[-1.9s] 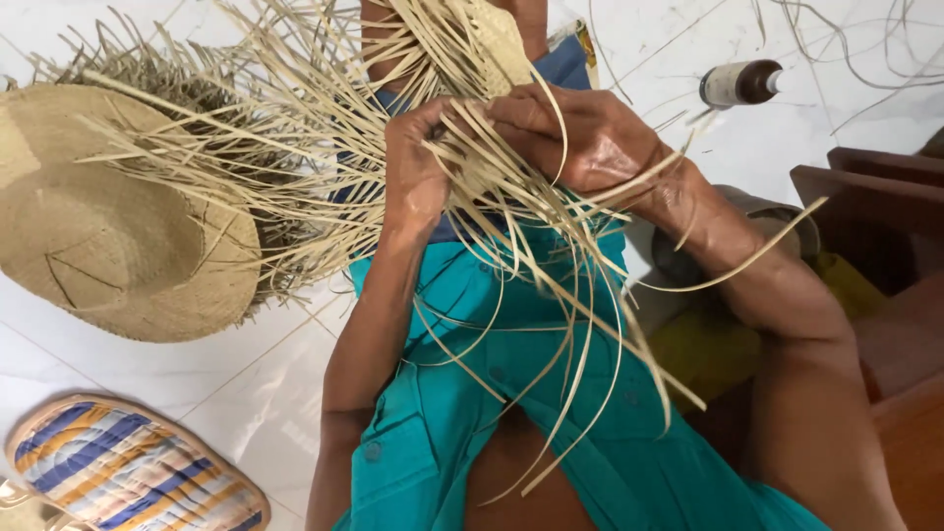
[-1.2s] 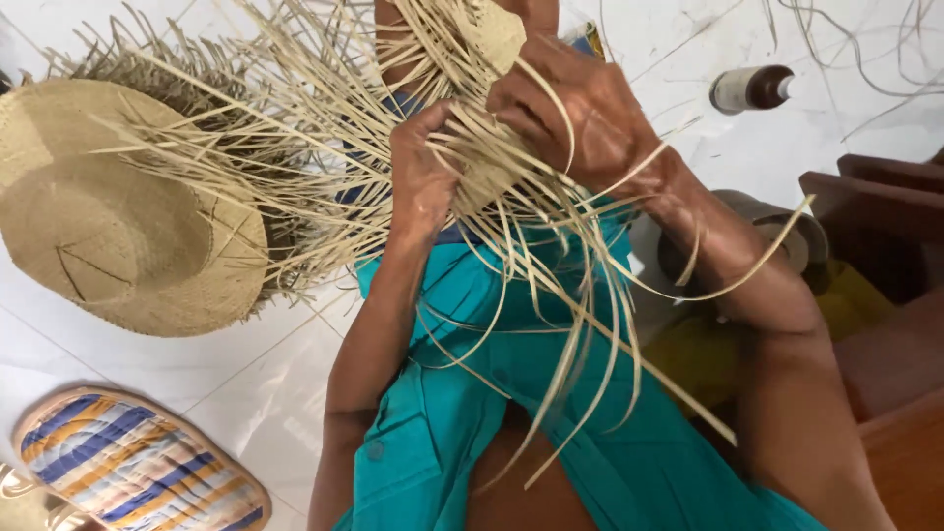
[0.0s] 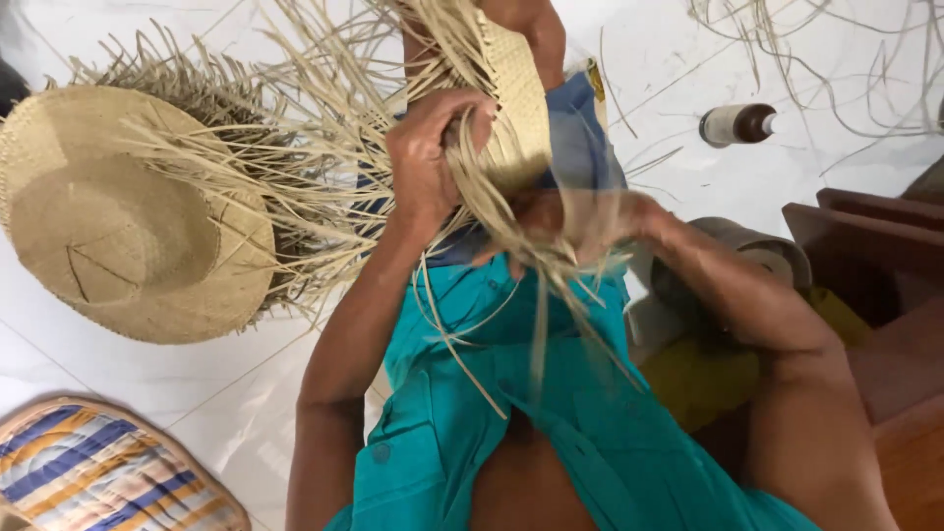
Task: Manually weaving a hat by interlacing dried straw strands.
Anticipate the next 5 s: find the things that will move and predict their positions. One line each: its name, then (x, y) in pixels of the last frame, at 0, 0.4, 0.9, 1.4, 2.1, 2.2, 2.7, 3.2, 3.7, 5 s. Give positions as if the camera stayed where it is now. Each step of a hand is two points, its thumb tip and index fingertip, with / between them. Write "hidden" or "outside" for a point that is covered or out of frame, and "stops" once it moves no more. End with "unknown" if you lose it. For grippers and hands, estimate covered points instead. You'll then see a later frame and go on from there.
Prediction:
partly woven straw hat with loose strands: (490, 106) (498, 110) (505, 94) (500, 93) (513, 92) (516, 96) (510, 93) (507, 96) (505, 100) (521, 113)
left hand: (486, 112)/(485, 103) outside (449, 97)/(461, 106) (515, 80)/(505, 65) (528, 87)/(488, 78) (524, 78)/(482, 81) (525, 82)/(505, 72) (523, 76)/(510, 87) (522, 76)/(486, 68) (529, 91)/(511, 50)
right hand: (568, 268)/(521, 276) (621, 221)/(572, 241) (590, 98)/(561, 49) (554, 87)/(512, 46) (566, 77)/(552, 48) (556, 33)/(558, 37) (557, 72)/(527, 45) (546, 76)/(535, 62) (545, 68)/(527, 60) (429, 250)/(419, 238)

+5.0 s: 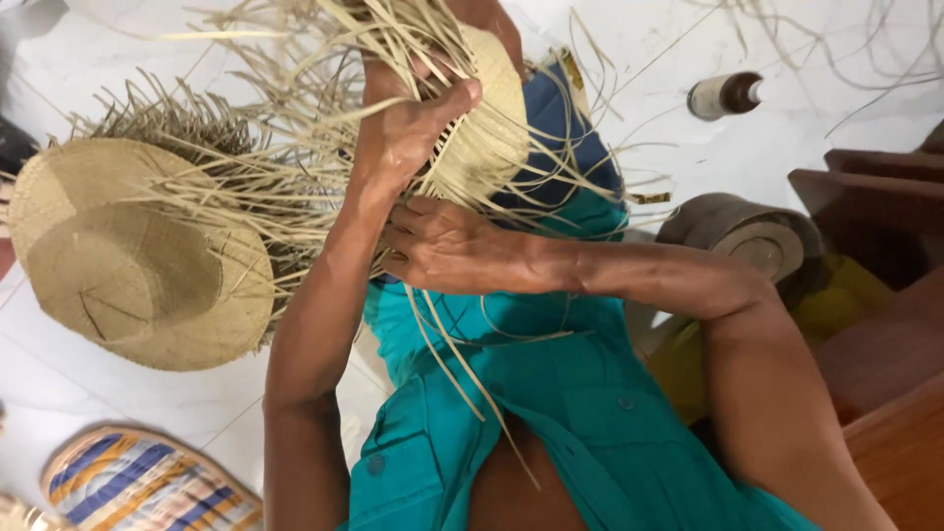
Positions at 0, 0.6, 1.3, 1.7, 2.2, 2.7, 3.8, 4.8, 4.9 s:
partly woven straw hat with loose strands: (469, 112) (459, 112) (457, 117) (464, 132) (451, 134) (448, 129) (438, 114) (447, 121) (448, 117)
left hand: (472, 89)/(446, 51) (440, 92)/(438, 84) (418, 174)/(418, 163) (423, 173)/(425, 164) (418, 171)/(417, 169) (434, 167)/(432, 163) (432, 161)/(427, 141) (438, 166)/(435, 164) (444, 166)/(440, 159)
right hand: (401, 259)/(389, 248) (406, 258)/(409, 257) (401, 244)/(388, 235) (411, 260)/(388, 248) (482, 167)/(446, 158) (494, 164)/(453, 138) (428, 128)/(429, 129) (426, 129)/(436, 133) (438, 128)/(438, 130)

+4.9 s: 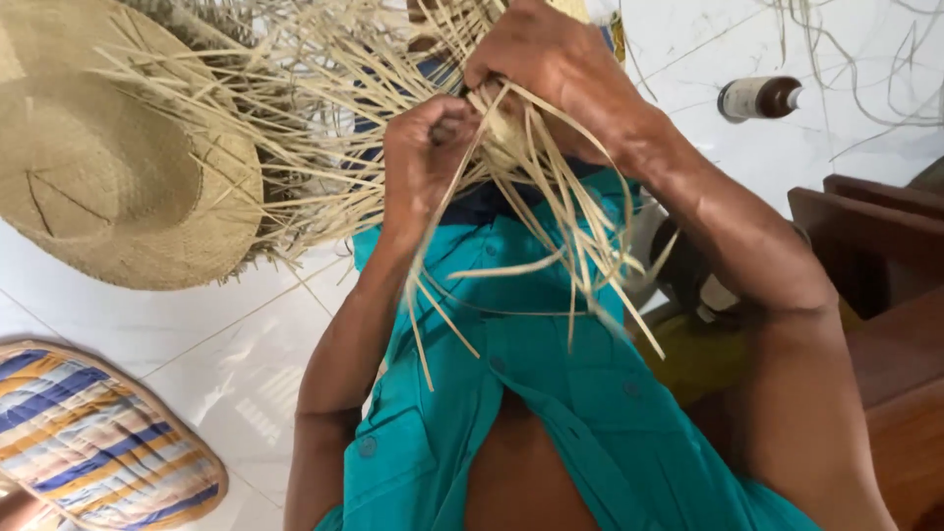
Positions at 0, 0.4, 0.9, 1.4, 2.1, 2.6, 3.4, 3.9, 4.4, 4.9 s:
left hand: (481, 130)/(477, 122) (477, 129)/(480, 113) (479, 137)/(479, 117) (478, 125)/(480, 122) (480, 142)/(487, 120) (487, 139)/(482, 126) (508, 137)/(494, 120) (495, 139)/(498, 114) (505, 148)/(500, 124) (492, 180)/(513, 129)
right hand: (484, 86)/(486, 89) (487, 116)/(486, 123) (477, 88)/(483, 89) (494, 138)/(463, 122) (500, 103)/(506, 115) (482, 100)/(485, 97) (484, 104)/(502, 103) (501, 136)/(494, 111) (507, 112)/(517, 93) (529, 130)/(534, 100)

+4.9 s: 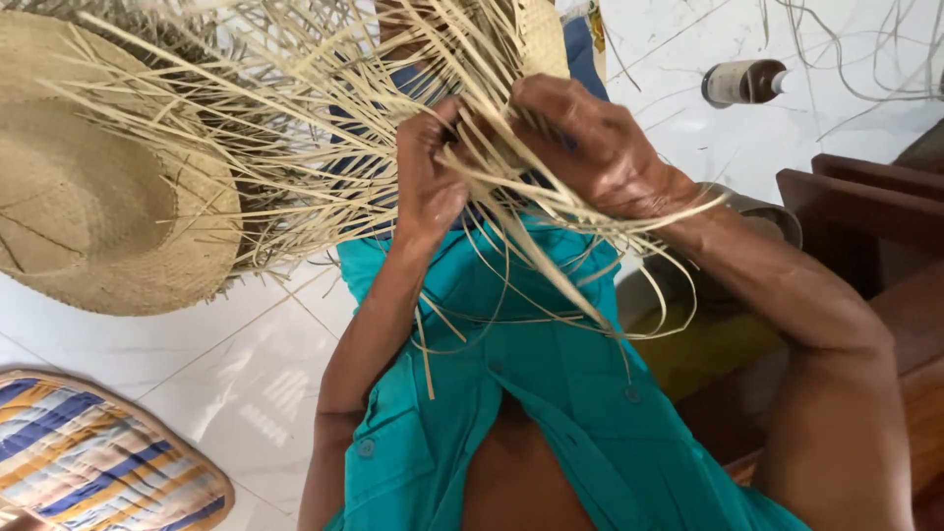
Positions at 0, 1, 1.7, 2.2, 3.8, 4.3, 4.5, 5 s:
partly woven straw hat with loose strands: (487, 86) (486, 84) (483, 82) (485, 81) (484, 71) (467, 65) stops
left hand: (470, 183)/(494, 126) (502, 132)/(502, 121) (496, 122)/(500, 100) (493, 121)/(497, 98) (498, 50)/(493, 49) (449, 0)/outside (451, 0)/outside (469, 9)/outside
right hand: (512, 125)/(513, 94) (501, 76)/(508, 92) (516, 97)/(506, 96) (511, 127)/(502, 113) (498, 182)/(461, 179) (557, 161)/(546, 169) (571, 185)/(551, 191) (563, 44)/outside

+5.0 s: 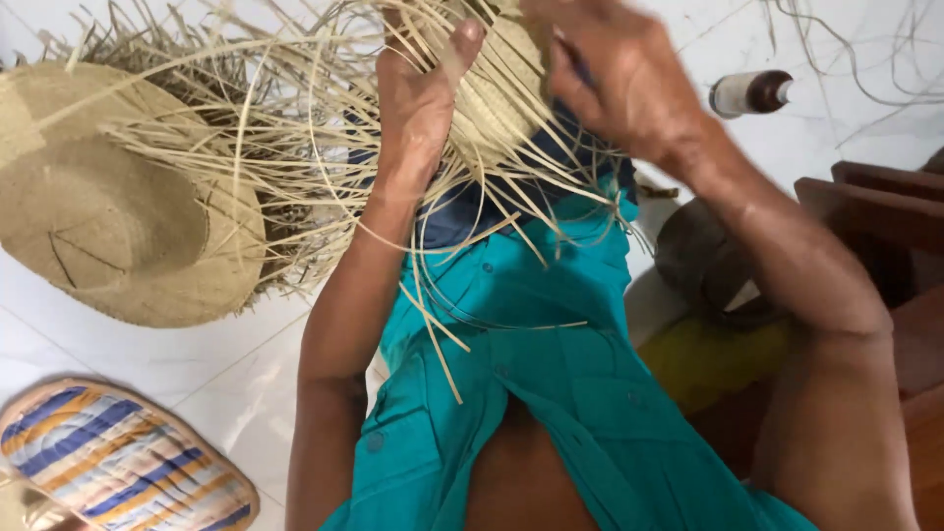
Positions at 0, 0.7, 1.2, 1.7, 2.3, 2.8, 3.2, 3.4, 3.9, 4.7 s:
partly woven straw hat with loose strands: (475, 86) (491, 90) (500, 90) (496, 94) (508, 90) (502, 91) (498, 93) (492, 92) (513, 87) (517, 101)
left hand: (475, 28)/(460, 9) (519, 52)/(489, 22) (523, 65)/(497, 35) (483, 68)/(484, 41) (498, 66)/(498, 56) (511, 57)/(480, 9) (510, 94)/(503, 92) (510, 116)/(496, 104) (510, 80)/(505, 54) (526, 89)/(512, 40)
right hand: (566, 56)/(538, 15) (571, 118)/(545, 102) (561, 76)/(521, 43) (546, 63)/(544, 68) (456, 237)/(450, 232) (529, 152)/(505, 141) (553, 61)/(538, 62) (520, 102)/(508, 105) (476, 200)/(466, 203) (456, 226)/(456, 223)

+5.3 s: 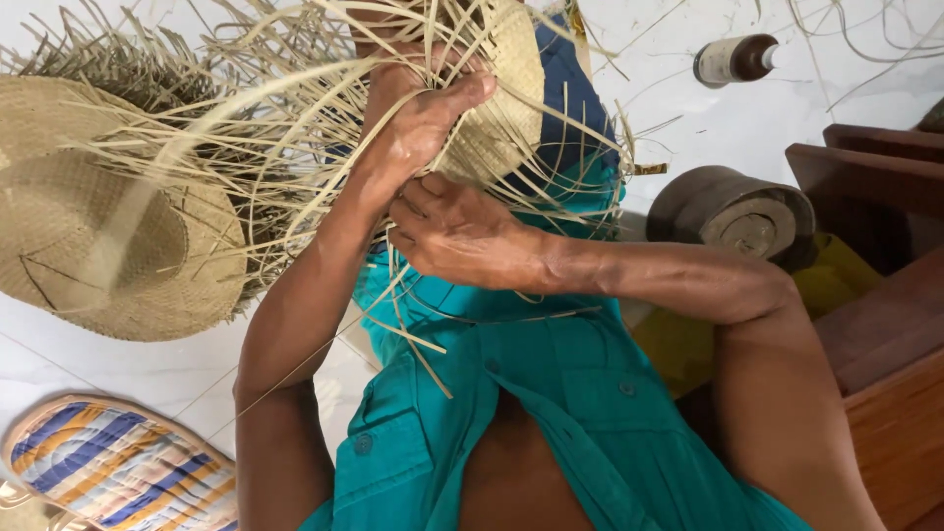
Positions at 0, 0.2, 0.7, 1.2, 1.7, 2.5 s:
left hand: (486, 87)/(476, 79) (490, 82)/(481, 79) (453, 139)/(437, 108) (426, 154)/(429, 142) (431, 154)/(434, 142) (434, 150)/(436, 142)
right hand: (420, 228)/(408, 219) (421, 231)/(407, 215) (424, 214)/(416, 209) (421, 216)/(410, 204) (409, 245)/(395, 238) (428, 234)/(405, 223)

